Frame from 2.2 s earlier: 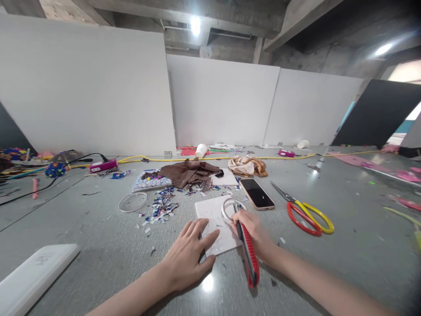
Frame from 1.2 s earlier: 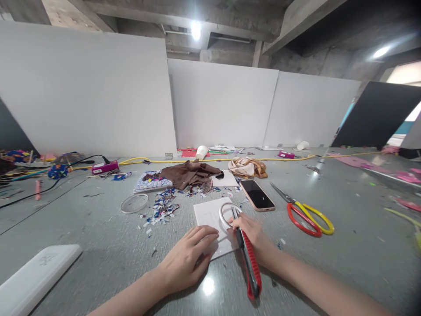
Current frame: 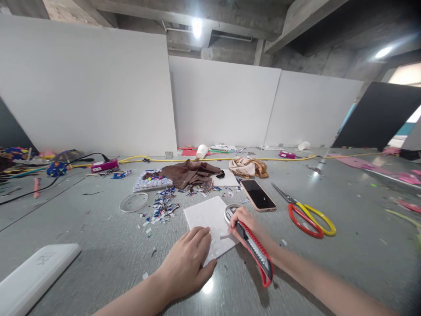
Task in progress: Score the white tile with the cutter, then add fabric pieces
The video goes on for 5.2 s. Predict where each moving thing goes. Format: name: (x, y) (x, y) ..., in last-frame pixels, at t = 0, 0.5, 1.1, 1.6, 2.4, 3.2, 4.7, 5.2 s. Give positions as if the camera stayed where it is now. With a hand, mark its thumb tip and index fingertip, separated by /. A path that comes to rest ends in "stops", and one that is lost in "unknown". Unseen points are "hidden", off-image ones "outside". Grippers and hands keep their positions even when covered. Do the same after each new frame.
red and black utility knife: (253, 248) (251, 251) (249, 252) (249, 253) (255, 253) (262, 250) stops
left hand: (214, 258)/(215, 243) (214, 259)/(215, 246) (213, 259)/(223, 239) (214, 260)/(226, 240) (214, 259)/(224, 242) stops
right hand: (232, 227)/(233, 230) (233, 227)/(230, 233) (232, 227)/(230, 234) (232, 228)/(231, 235) (236, 222)/(239, 226) (236, 242)/(236, 239) (235, 238)/(231, 235) (236, 241)/(229, 237)

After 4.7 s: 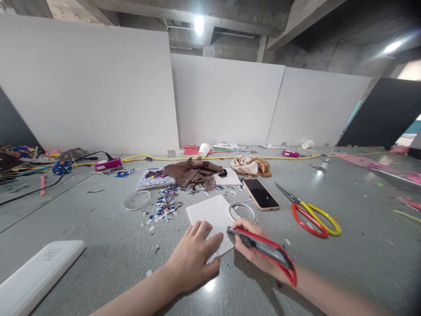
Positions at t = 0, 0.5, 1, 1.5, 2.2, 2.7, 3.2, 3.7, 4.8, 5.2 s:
red and black utility knife: (264, 249) (265, 251) (265, 246) (265, 245) (266, 245) (259, 243) (254, 251) (254, 258) (246, 253) (262, 223)
thin white tape roll: (242, 213) (242, 213) (242, 213) (242, 213) (242, 213) (240, 212) (246, 207) (247, 206) (250, 209) (266, 191)
right hand: (238, 237)/(234, 234) (239, 240)/(232, 235) (238, 239)/(231, 234) (237, 240)/(232, 234) (238, 240)/(235, 236) (238, 223)/(242, 225) (240, 226)/(239, 232) (241, 230)/(240, 237) (242, 227)/(238, 230) (264, 204)/(258, 210)

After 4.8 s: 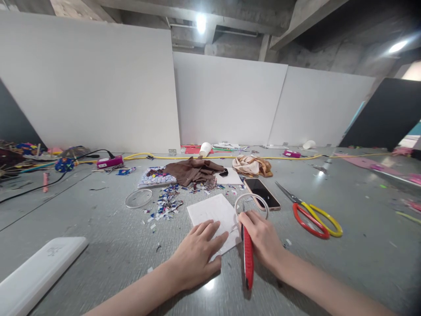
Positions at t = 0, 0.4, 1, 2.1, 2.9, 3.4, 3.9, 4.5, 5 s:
red and black utility knife: (247, 252) (263, 223) (255, 237) (257, 249) (253, 262) (254, 249) (262, 234) (255, 247) (253, 252)
thin white tape roll: (251, 209) (268, 191) (249, 202) (239, 207) (237, 215) (240, 211) (240, 208) (244, 213) (243, 213)
white square tile: (216, 225) (218, 224) (218, 226) (225, 231) (225, 231) (226, 230) (230, 230) stops
left hand: (217, 257)/(231, 236) (215, 258)/(229, 237) (205, 254)/(223, 249) (216, 246)/(217, 220) (214, 247)/(226, 244) (217, 248)/(218, 224) (215, 249)/(220, 226) (214, 248)/(222, 227) (225, 255)/(231, 236)
right hand: (243, 226)/(239, 229) (266, 204)/(260, 209) (246, 216)/(245, 221) (242, 224)/(244, 230) (236, 232)/(236, 239) (240, 223)/(238, 230) (237, 216)/(239, 222) (236, 226)/(231, 232) (233, 229)/(231, 234)

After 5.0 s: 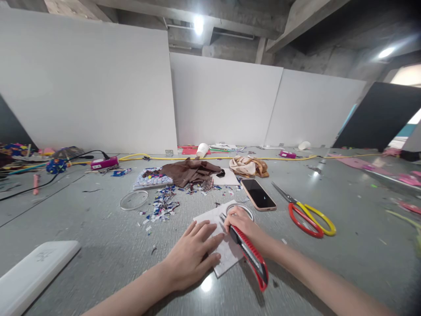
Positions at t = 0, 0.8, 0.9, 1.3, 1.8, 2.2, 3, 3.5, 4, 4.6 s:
red and black utility knife: (249, 253) (246, 238) (260, 225) (266, 238) (263, 251) (262, 255) (261, 250) (261, 251) (262, 250) (260, 240)
right hand: (229, 230)/(227, 235) (232, 218)/(236, 218) (237, 207)/(242, 209) (234, 230)/(234, 229) (235, 238)/(234, 237) (235, 240)/(232, 237) (234, 240)/(232, 238) (235, 240)/(233, 237) (235, 240)/(234, 237) (238, 220)/(240, 222)

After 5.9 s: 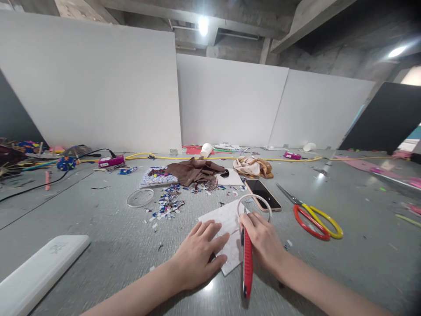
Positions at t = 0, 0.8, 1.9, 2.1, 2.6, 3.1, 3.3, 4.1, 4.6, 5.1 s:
red and black utility knife: (247, 258) (258, 254) (256, 261) (255, 260) (256, 259) (255, 258) (253, 247) (261, 250) (264, 233) (259, 234)
thin white tape roll: (254, 210) (246, 208) (239, 214) (237, 216) (236, 214) (236, 216) (237, 218) (244, 209) (255, 203) (250, 206)
left hand: (227, 257)/(233, 237) (226, 259)/(230, 229) (218, 254)/(232, 237) (218, 255)/(232, 234) (216, 255)/(230, 226) (213, 267)/(236, 233) (213, 268)/(235, 233) (216, 253)/(226, 221) (254, 258)/(263, 239) (218, 215)/(212, 205)
right hand: (245, 228)/(241, 231) (245, 224)/(246, 229) (241, 230)/(240, 234) (242, 232)/(241, 234) (239, 230)/(241, 231) (244, 227)/(242, 231) (247, 223)/(245, 224) (250, 223)/(250, 227) (255, 210)/(257, 211) (251, 212)/(251, 211)

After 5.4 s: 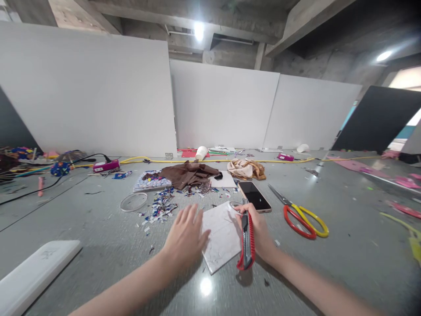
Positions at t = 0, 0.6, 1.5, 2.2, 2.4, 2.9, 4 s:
red and black utility knife: (247, 237) (249, 253) (238, 257) (234, 269) (237, 258) (234, 269) (231, 272)
thin white tape roll: (239, 209) (234, 214) (235, 221) stops
left hand: (205, 230)/(201, 212) (213, 257)/(211, 230) (214, 257)/(212, 231) (214, 257)/(212, 232) (215, 258)/(212, 233) (215, 258)/(212, 233) (214, 258)/(214, 237)
right hand: (238, 215)/(240, 216) (232, 225)/(234, 227) (225, 233)/(223, 234) (226, 238)/(221, 239) (226, 232)/(224, 236) (225, 238)/(220, 239) (225, 237)/(220, 241)

